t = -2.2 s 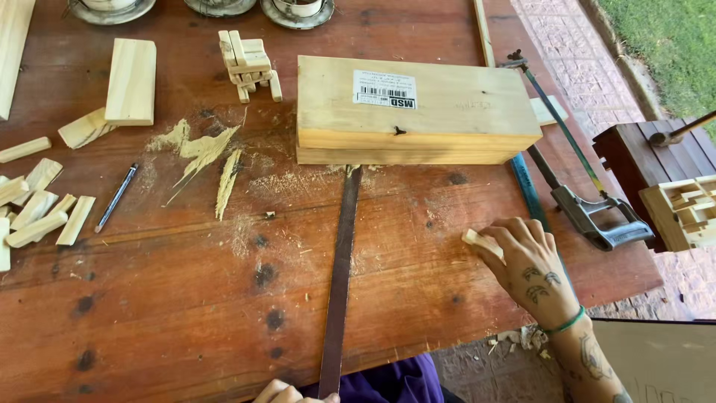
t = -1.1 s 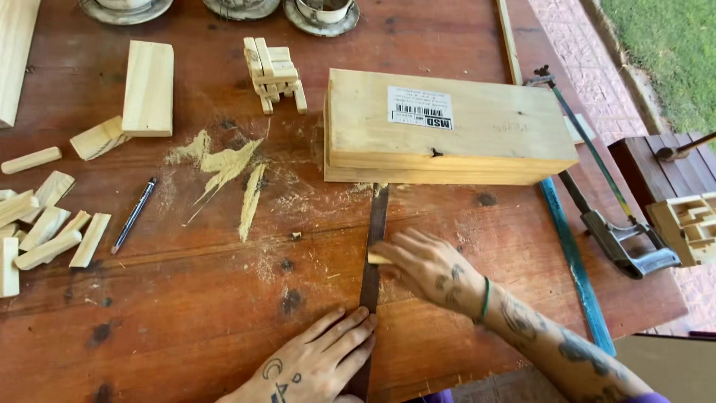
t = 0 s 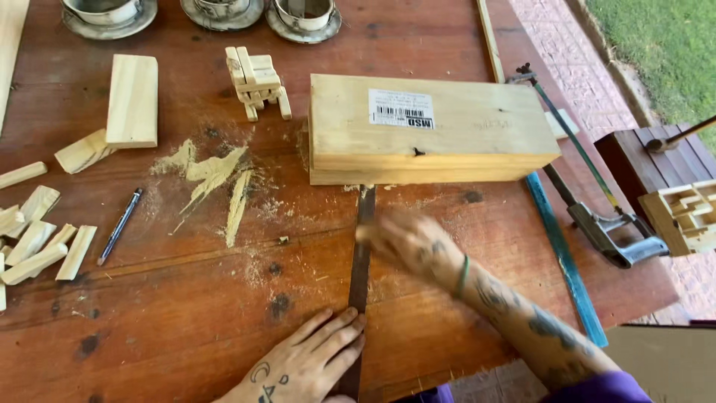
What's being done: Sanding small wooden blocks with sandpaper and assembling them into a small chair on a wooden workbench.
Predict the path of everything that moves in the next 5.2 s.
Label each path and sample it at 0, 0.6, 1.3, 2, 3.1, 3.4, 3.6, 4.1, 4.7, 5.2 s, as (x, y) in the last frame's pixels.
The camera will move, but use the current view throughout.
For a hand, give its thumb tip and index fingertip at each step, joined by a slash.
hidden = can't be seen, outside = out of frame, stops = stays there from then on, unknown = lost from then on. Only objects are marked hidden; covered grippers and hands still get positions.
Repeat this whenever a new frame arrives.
small wooden block: (365, 234) (362, 243) (373, 211) (378, 229) (373, 209) (370, 226) (364, 228) (374, 214) (362, 219) (361, 229)
left hand: outside/(361, 341) outside/(362, 342) outside/(361, 342) outside/(361, 344) outside/(363, 342) (349, 376)/(361, 342) (345, 373)/(361, 340) (350, 376)/(363, 339) (344, 364)/(362, 343) (343, 365)/(361, 346)
right hand: (367, 239)/(366, 232) (361, 235)/(360, 233) (371, 203)/(368, 202) (376, 240)/(369, 224) (369, 215)/(370, 202) (374, 232)/(366, 220) (373, 235)/(363, 222) (386, 221)/(378, 225) (368, 227)/(363, 210) (369, 236)/(361, 220)

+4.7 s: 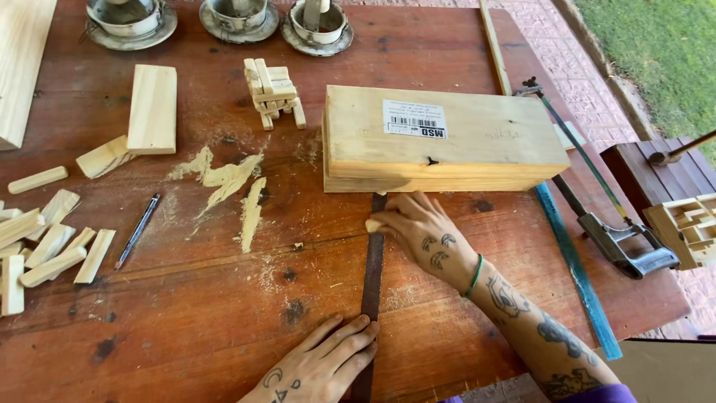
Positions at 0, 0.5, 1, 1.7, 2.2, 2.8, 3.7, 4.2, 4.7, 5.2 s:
small wooden block: (375, 225) (374, 234) (374, 214) (376, 219) (379, 220) (376, 231) (367, 242) (357, 281) (372, 230) (387, 211)
left hand: (359, 370)/(376, 349) (358, 371)/(375, 352) (357, 367)/(374, 348) outside/(374, 345) (370, 392)/(376, 344) (359, 375)/(373, 351) (360, 369)/(375, 345) (360, 370)/(373, 351) (362, 373)/(374, 348) (369, 399)/(374, 347)
right hand: (381, 232)/(375, 216) (381, 242)/(374, 226) (399, 213)/(376, 203) (399, 228)/(375, 212) (402, 221)/(377, 212) (388, 233)/(376, 231) (386, 241)/(367, 238) (371, 265)/(363, 264) (382, 235)/(374, 223) (391, 223)/(375, 222)

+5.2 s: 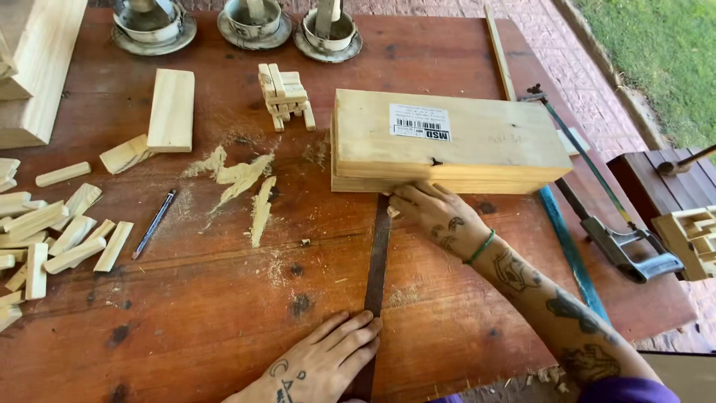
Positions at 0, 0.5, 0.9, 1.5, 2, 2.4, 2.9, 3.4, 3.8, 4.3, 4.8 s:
small wooden block: (394, 210) (368, 248) (385, 214) (385, 215) (381, 223) (370, 241) (397, 206) (372, 244) (415, 222) (416, 218) (422, 230)
left hand: (372, 391)/(378, 342) (372, 388)/(379, 343) (361, 357)/(378, 342) (371, 395)/(380, 341) outside/(379, 341) (361, 362)/(379, 341) (370, 384)/(380, 340) (360, 360)/(376, 343) (374, 393)/(382, 340) (362, 352)/(378, 337) (363, 355)/(380, 339)
right hand: (397, 222)/(381, 220) (383, 251)/(365, 243) (421, 216)/(385, 201) (397, 235)/(378, 227) (385, 235)/(370, 237) (392, 236)/(370, 231) (411, 216)/(385, 210) (396, 242)/(369, 234) (414, 223)/(411, 218) (410, 230)/(410, 210) (407, 242)/(407, 214)

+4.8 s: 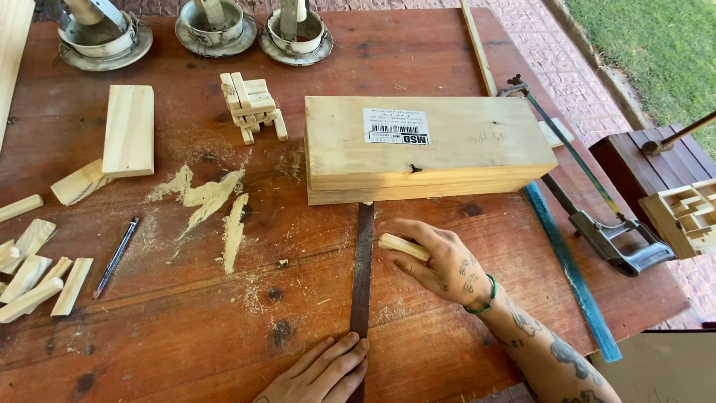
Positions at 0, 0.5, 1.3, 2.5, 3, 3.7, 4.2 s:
small wooden block: (403, 246) (382, 239) (381, 245) (377, 254) (372, 266) (401, 243) (401, 243)
left hand: (351, 381)/(368, 361) (349, 379)/(367, 361) (349, 382)/(368, 363) (352, 388)/(367, 366) (352, 386)/(368, 366) (341, 396)/(353, 342) (252, 144)/(198, 79)
right hand: (389, 257)/(388, 228) (363, 237)/(362, 236) (367, 244)/(360, 237) (375, 238)/(363, 243) (360, 262)/(357, 267) (383, 229)/(373, 188) (267, 128)/(256, 64)

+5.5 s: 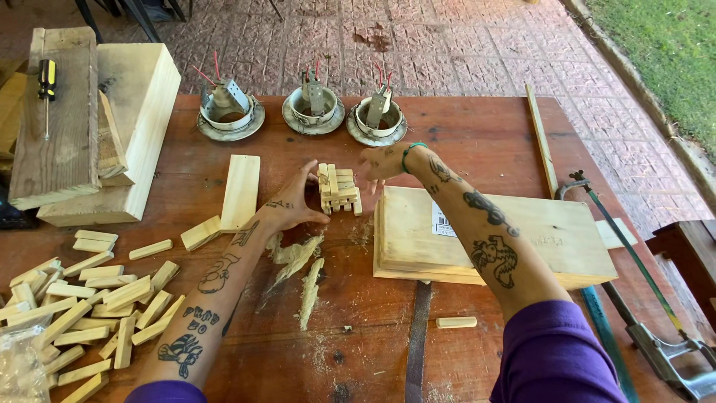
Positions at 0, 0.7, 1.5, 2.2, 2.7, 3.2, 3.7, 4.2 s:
right hand: (366, 182)/(359, 168) (355, 189)/(350, 164) (355, 218)/(350, 172) (356, 214)/(351, 182) (352, 227)/(359, 177) (360, 223)/(355, 173) (353, 213)/(346, 172) (356, 215)/(341, 175)

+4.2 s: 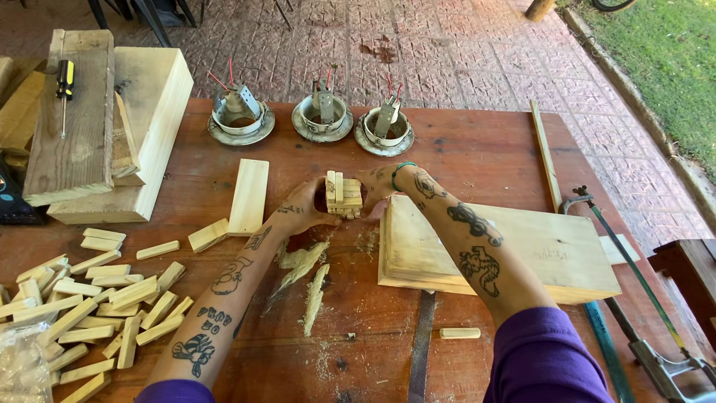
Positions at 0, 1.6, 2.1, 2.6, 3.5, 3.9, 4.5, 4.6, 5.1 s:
small wooden block: (460, 332) (460, 332) (455, 338) (440, 353) (437, 361) (442, 331) (443, 342) (445, 345) (452, 346)
stack of small wooden blocks: (343, 195) (355, 216) stops
left hand: (347, 225)/(327, 178) outside unknown
right hand: (362, 221)/(349, 180) (480, 363)/(479, 352) (459, 353)/(462, 333) (439, 359)/(436, 335) (438, 362)/(427, 344) (440, 345)/(433, 328) (461, 347)/(430, 328) (463, 350)/(433, 335) (445, 350)/(448, 336)

